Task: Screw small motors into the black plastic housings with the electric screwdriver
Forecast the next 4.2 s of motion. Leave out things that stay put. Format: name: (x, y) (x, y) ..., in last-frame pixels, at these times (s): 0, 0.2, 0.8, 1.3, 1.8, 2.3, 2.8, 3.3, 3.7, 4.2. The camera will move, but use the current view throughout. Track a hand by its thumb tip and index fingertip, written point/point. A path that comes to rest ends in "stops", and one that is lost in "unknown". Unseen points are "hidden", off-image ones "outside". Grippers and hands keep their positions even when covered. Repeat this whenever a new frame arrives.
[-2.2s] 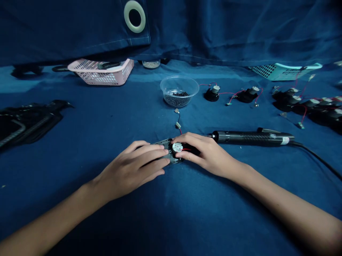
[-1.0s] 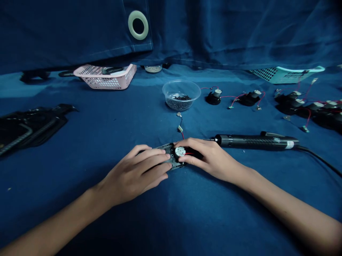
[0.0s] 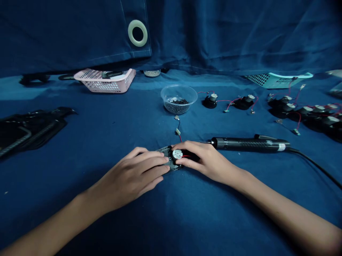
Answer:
right hand: (179, 162)/(173, 152) (178, 163)/(172, 151) (178, 169)/(169, 145) (175, 173)/(167, 145) (175, 174)/(167, 146) (175, 173)/(167, 147) (176, 176)/(166, 143) (174, 179)/(165, 149) (173, 178)/(164, 148) (176, 164)/(169, 151)

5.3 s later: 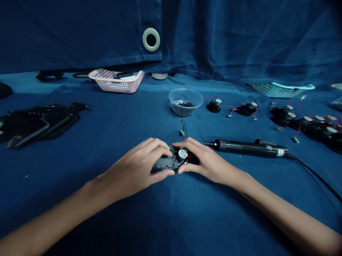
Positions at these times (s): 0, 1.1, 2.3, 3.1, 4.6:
small motor with red wires: (183, 154) (180, 163) stops
left hand: (171, 174)/(172, 157) (169, 176)/(166, 160) (165, 173)/(170, 171) (165, 172)/(170, 172) (161, 175)/(171, 172)
right hand: (178, 173)/(172, 147) (176, 181)/(172, 153) (175, 180)/(171, 153) (180, 170)/(176, 159) (178, 171)/(175, 162)

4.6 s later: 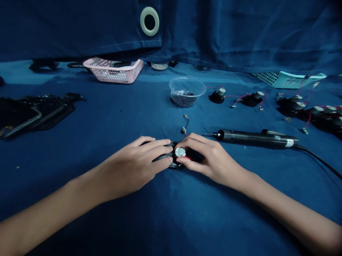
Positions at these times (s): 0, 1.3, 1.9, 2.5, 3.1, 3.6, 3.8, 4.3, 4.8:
left hand: (160, 165)/(171, 163) (172, 168)/(173, 146) (178, 165)/(173, 150) (179, 167)/(174, 148) (160, 168)/(173, 161) (158, 168)/(173, 163) (163, 170)/(173, 161) (161, 163)/(171, 164) (162, 166)/(172, 164)
right hand: (179, 161)/(176, 152) (180, 162)/(177, 153) (179, 161)/(175, 152) (178, 162)/(174, 153) (178, 161)/(174, 152) (178, 161)/(173, 152) (179, 162)/(173, 153) (178, 160)/(174, 152) (173, 174)/(168, 142)

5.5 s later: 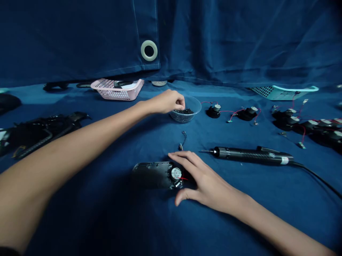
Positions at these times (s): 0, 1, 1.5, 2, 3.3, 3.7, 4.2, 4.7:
black electric screwdriver: (251, 156) (251, 156) (251, 156) (250, 156) (268, 199) (257, 196) (252, 196) (246, 191)
tiny black screw: hidden hidden hidden hidden (160, 205) (158, 194) stops
left hand: (181, 108)/(183, 110) (181, 104)/(184, 104) (157, 122)/(156, 122) (113, 160)/(116, 158) (150, 200)/(157, 205) (150, 191)/(154, 192) (151, 191)/(155, 192) (151, 194)/(154, 197)
right hand: (174, 203)/(169, 156) (243, 151)/(234, 161) unknown

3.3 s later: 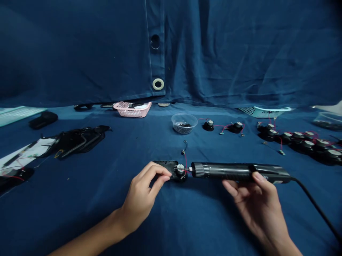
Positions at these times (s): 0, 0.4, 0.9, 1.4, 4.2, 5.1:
black plastic housing: (168, 169) (168, 169) (168, 169) (168, 169) (183, 173) (182, 171)
small motor with red wires: (181, 169) (181, 169) (181, 169) (181, 169) (168, 167) (167, 169)
black electric screwdriver: (238, 172) (232, 172) (229, 172) (227, 172) (303, 203) hidden
tiny black screw: (172, 177) (171, 172) (170, 171) (171, 170) (235, 187) hidden
left hand: (166, 174)/(170, 177) (165, 171)/(168, 171) (165, 171)/(168, 171) (166, 171)/(169, 170) (173, 178)/(177, 157) (176, 183)/(176, 162)
right hand: (247, 170)/(242, 172) (241, 171)/(234, 172) (237, 170)/(234, 172) (237, 170)/(227, 170) outside/(331, 205) unknown

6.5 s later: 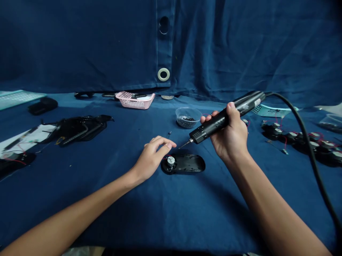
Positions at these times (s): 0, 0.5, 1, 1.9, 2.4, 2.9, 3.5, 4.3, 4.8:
black electric screwdriver: (226, 119) (227, 120) (226, 121) (242, 114) (224, 122) (223, 122) (223, 121) (188, 112) (190, 109)
tiny black screw: (178, 148) (178, 151) (178, 150) (187, 146) hidden hidden hidden hidden hidden
left hand: (170, 143)/(176, 147) (177, 148)/(180, 154) (177, 150)/(176, 155) (176, 175)/(178, 154) stops
right hand: (233, 100)/(225, 111) (232, 103)/(224, 115) (229, 106)/(222, 115) (239, 106)/(234, 113) (213, 116)/(217, 119) (209, 120)/(214, 120) (205, 121)/(215, 120) (170, 128)/(179, 117) (169, 126)/(183, 116)

